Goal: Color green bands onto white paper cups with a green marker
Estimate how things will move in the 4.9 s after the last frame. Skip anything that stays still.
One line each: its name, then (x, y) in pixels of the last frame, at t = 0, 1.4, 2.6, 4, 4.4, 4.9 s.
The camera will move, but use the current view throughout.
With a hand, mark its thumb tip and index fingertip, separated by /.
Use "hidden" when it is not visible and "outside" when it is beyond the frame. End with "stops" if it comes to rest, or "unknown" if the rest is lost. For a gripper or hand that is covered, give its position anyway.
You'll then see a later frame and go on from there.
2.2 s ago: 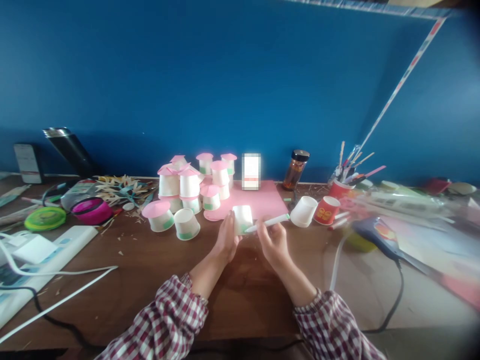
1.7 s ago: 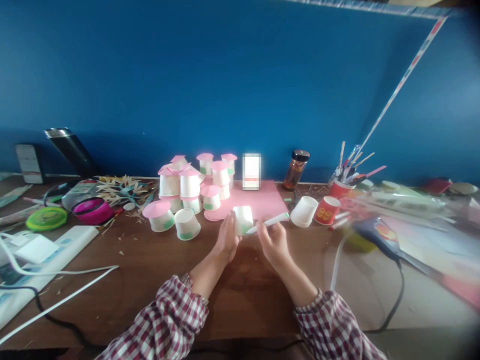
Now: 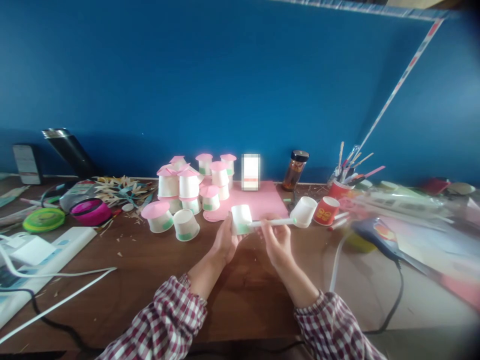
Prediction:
white marker with green ends: (271, 223) (270, 222) (269, 222) (267, 224) (267, 223) (273, 233)
right hand: (262, 219)/(261, 224) (260, 220)/(258, 228) (259, 220)/(256, 229) (256, 223)/(254, 232) (259, 221)/(256, 231) (255, 226)/(256, 229)

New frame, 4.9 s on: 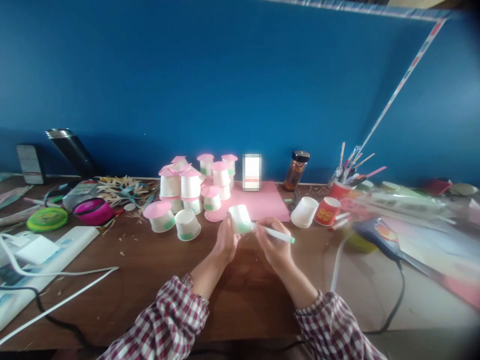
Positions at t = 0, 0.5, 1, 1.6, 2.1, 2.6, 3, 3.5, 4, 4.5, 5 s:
right hand: (256, 226)/(257, 229) (254, 227)/(253, 231) (256, 227)/(255, 230) (256, 226)/(255, 230) (257, 226)/(257, 229) (256, 227)/(256, 232) (256, 227)/(256, 231) (263, 222)/(262, 227) (263, 219)/(262, 225) (260, 222)/(260, 227) (259, 223)/(258, 229)

